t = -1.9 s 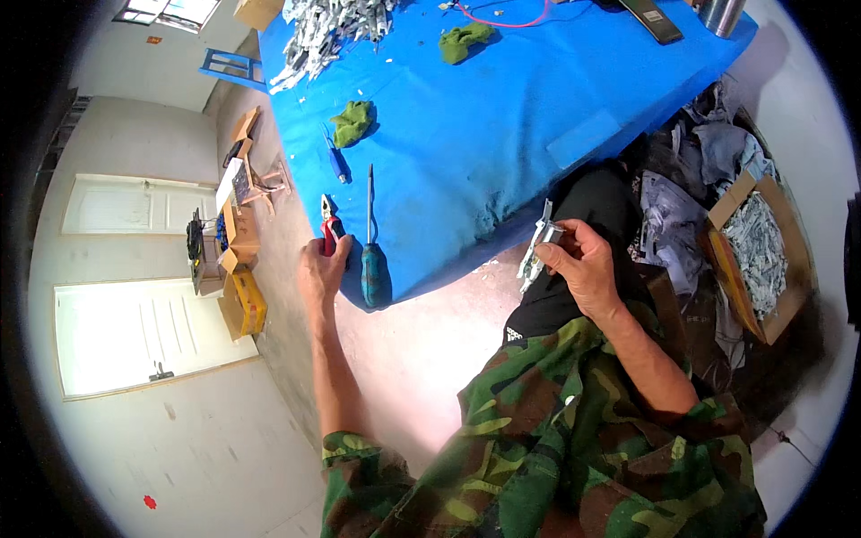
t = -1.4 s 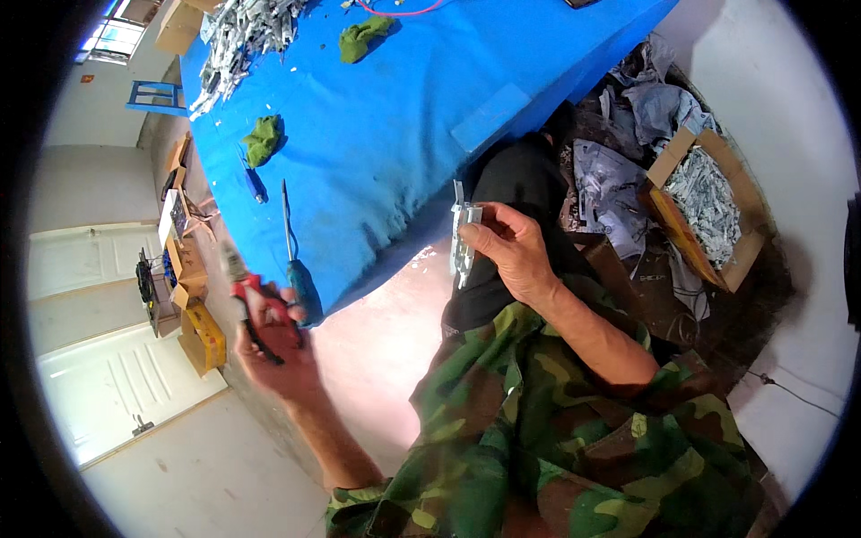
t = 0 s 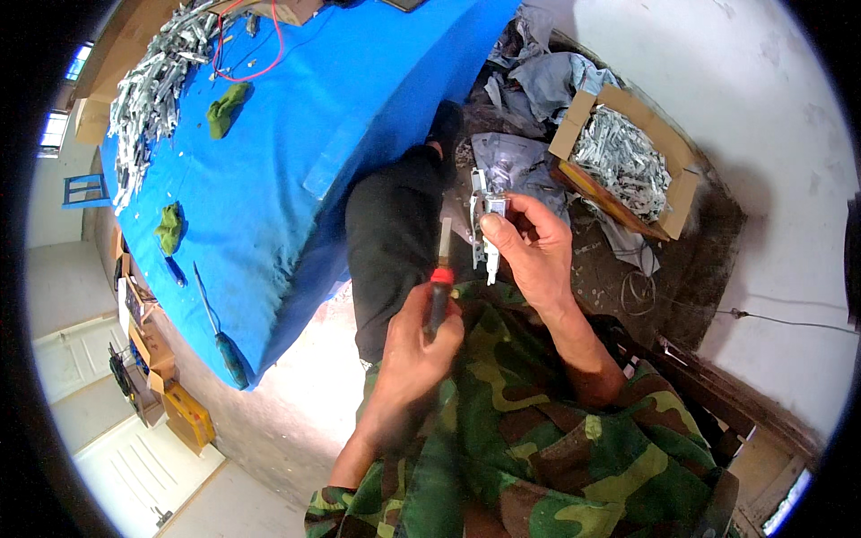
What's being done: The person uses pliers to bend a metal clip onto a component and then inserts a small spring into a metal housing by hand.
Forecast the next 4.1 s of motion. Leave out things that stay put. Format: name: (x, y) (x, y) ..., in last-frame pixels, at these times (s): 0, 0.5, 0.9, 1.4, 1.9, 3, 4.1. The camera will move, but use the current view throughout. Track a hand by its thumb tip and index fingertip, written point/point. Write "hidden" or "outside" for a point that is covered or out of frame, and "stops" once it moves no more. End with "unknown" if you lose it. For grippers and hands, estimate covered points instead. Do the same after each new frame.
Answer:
small metal motor with white shaft: (494, 222) (505, 222) (494, 222) (486, 225) (493, 222) (503, 239) (481, 218)
flat metal bracket clip: (478, 215) (488, 216) (479, 203) (479, 204) (481, 206) (484, 236) (464, 214)
left hand: (455, 320)/(448, 299) (454, 308)/(443, 272) (454, 302)/(442, 262) (450, 303)/(431, 270) (447, 303)/(429, 268) (438, 322)/(434, 289) (441, 314)/(425, 284)
right hand: (486, 221)/(487, 205) (497, 221)/(499, 202) (480, 239)/(494, 214) (472, 238)/(492, 212) (480, 235)/(495, 217) (501, 242)/(493, 222) (477, 229)/(483, 218)

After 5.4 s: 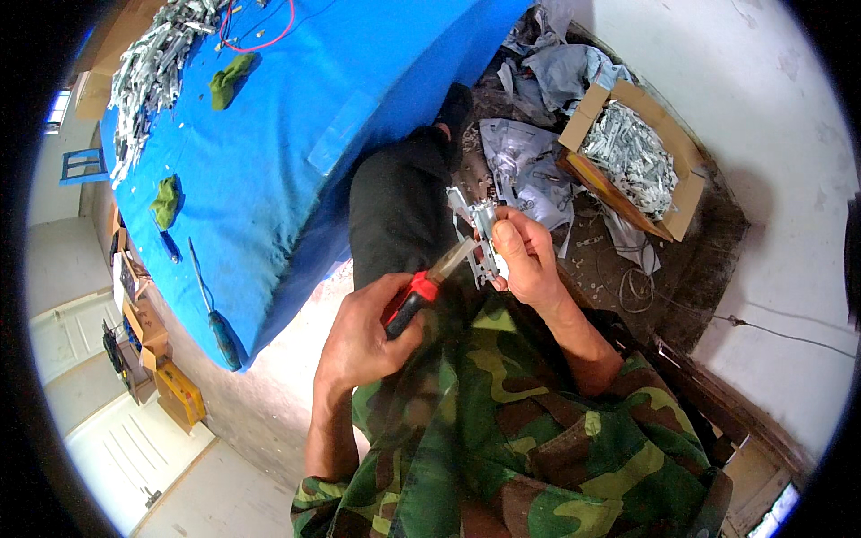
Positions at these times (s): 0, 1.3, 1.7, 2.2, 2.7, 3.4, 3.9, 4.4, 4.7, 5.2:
red and black pliers: (424, 288) (425, 285) (416, 278) (429, 262) (435, 266) (422, 255) (308, 211) (265, 191) stops
small metal motor with white shaft: (490, 229) (497, 236) (533, 224) (515, 230) (551, 214) (542, 209) (525, 236) (530, 219) (547, 229) (548, 229)
flat metal bracket clip: (470, 234) (465, 232) (449, 223) (460, 209) hidden hidden hidden hidden hidden hidden
left hand: (416, 318)/(416, 285) (419, 315)/(411, 283) (413, 306)/(402, 277) (429, 295)/(418, 268) (434, 300)/(427, 266) (428, 284)/(418, 268) (321, 238)/(306, 224) (277, 210)/(246, 197) (277, 209)/(248, 197) (272, 213)/(245, 198)
right hand: (498, 226)/(478, 234) (492, 217)/(492, 228) (537, 187)/(529, 203) (508, 224)/(497, 232) (542, 195)/(535, 206) (558, 193)/(545, 191) (534, 213)/(523, 215) (533, 212)/(527, 216) (537, 220)/(538, 216) (542, 231)/(556, 219)

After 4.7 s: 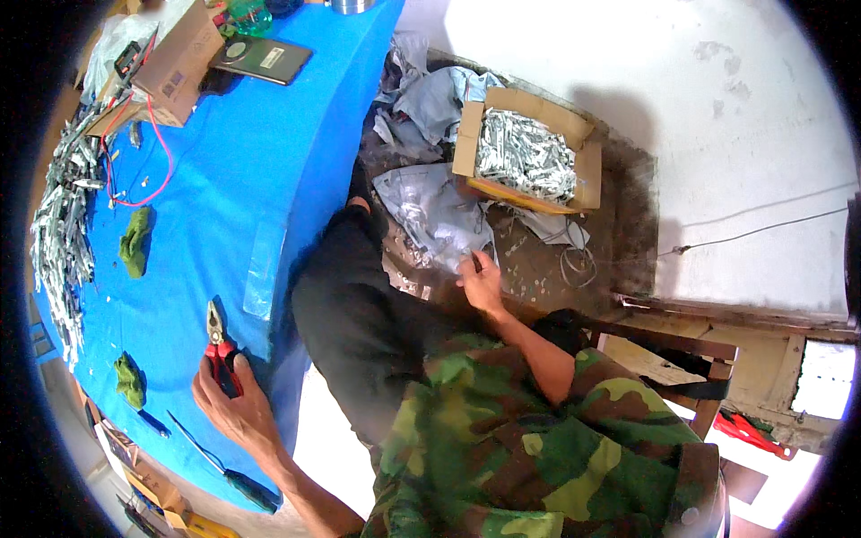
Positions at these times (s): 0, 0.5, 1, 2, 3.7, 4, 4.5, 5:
red and black pliers: (221, 350) (216, 358) (206, 364) (201, 364) (221, 354) stops
small metal motor with white shaft: (475, 262) (477, 263) (469, 260) (471, 262) (379, 388) (378, 388) (375, 383) (374, 381)
left hand: (235, 360)/(203, 357) (232, 365)/(201, 359) (218, 370)/(193, 365) (216, 365)/(192, 360) (367, 401)/(355, 399) (359, 403)/(355, 400) (343, 397)/(349, 395) (339, 393)/(346, 391)
right hand: (463, 259)/(462, 254) (472, 267)/(480, 251) (468, 268)/(476, 254) (469, 270)/(477, 256) (377, 393)/(367, 375) stops

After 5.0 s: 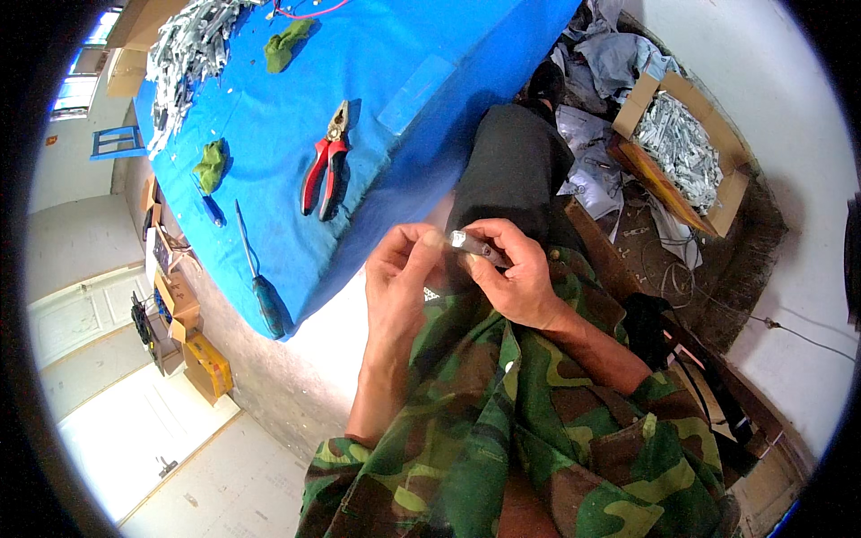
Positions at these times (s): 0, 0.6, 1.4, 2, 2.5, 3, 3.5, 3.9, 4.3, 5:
left hand: (431, 234)/(438, 239) (447, 250)/(447, 237) (435, 249)/(437, 239) (433, 251)/(434, 247) (429, 247)/(428, 243) (436, 249)/(439, 242) (436, 247)/(439, 238) (450, 248)/(449, 242) (443, 244)/(448, 245) (442, 241)/(449, 246)

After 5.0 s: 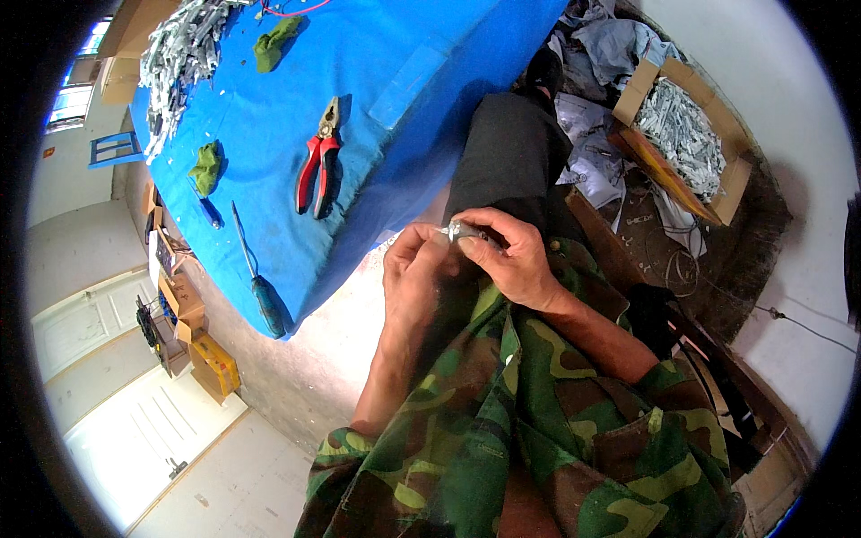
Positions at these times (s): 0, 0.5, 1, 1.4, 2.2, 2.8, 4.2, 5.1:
small metal motor with white shaft: (464, 231) (472, 209) (473, 218) (465, 219) (443, 248) (447, 258) (451, 250) (463, 236)
left hand: (438, 235)/(446, 241) (438, 246)/(444, 252) (407, 262)/(402, 267) (391, 284)/(389, 285) (424, 259)/(420, 248) (424, 263)/(427, 251) (436, 264)/(442, 233) (459, 270)/(445, 242)
right hand: (463, 242)/(456, 219) (482, 218)/(468, 203) (481, 227)/(466, 212) (471, 232)/(456, 214) (449, 259)/(436, 241) (451, 269)/(440, 255) (457, 250)/(443, 247) (474, 245)/(452, 234)

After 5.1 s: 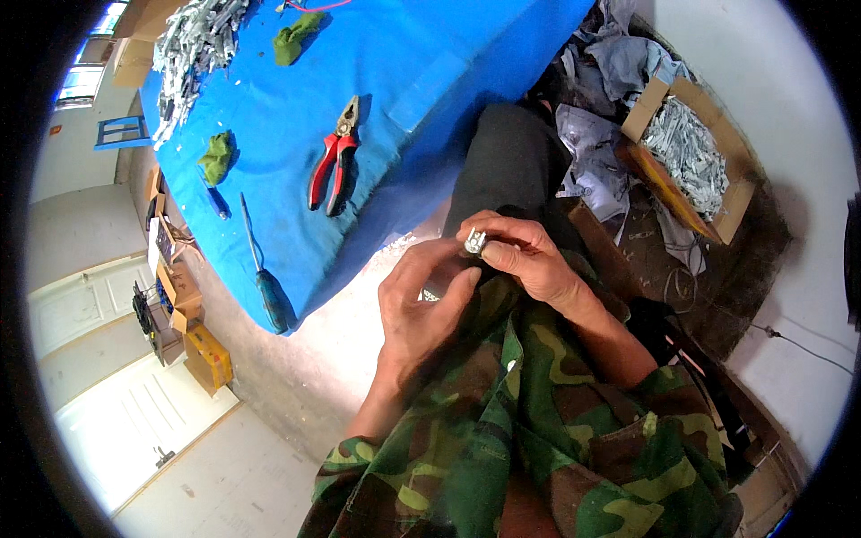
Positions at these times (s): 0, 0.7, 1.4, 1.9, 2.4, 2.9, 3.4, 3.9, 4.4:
small metal motor with white shaft: (475, 242) (492, 236) (503, 251) (499, 267) (468, 261) (455, 253) (451, 253) stops
left hand: (468, 275)/(457, 247) (491, 271)/(477, 256) (475, 278)/(466, 260) (473, 281)/(468, 265) (452, 277)/(443, 260) (444, 268)/(426, 263) (439, 267)/(420, 269) (442, 265)/(425, 272) (446, 259)/(433, 271)
right hand: (486, 251)/(464, 239) (506, 235)/(481, 224) (520, 246)/(507, 227) (509, 278)/(503, 252) (481, 274)/(477, 255) (466, 264)/(468, 245) (461, 264)/(464, 242) (459, 261)/(468, 246) (461, 258)/(473, 245)

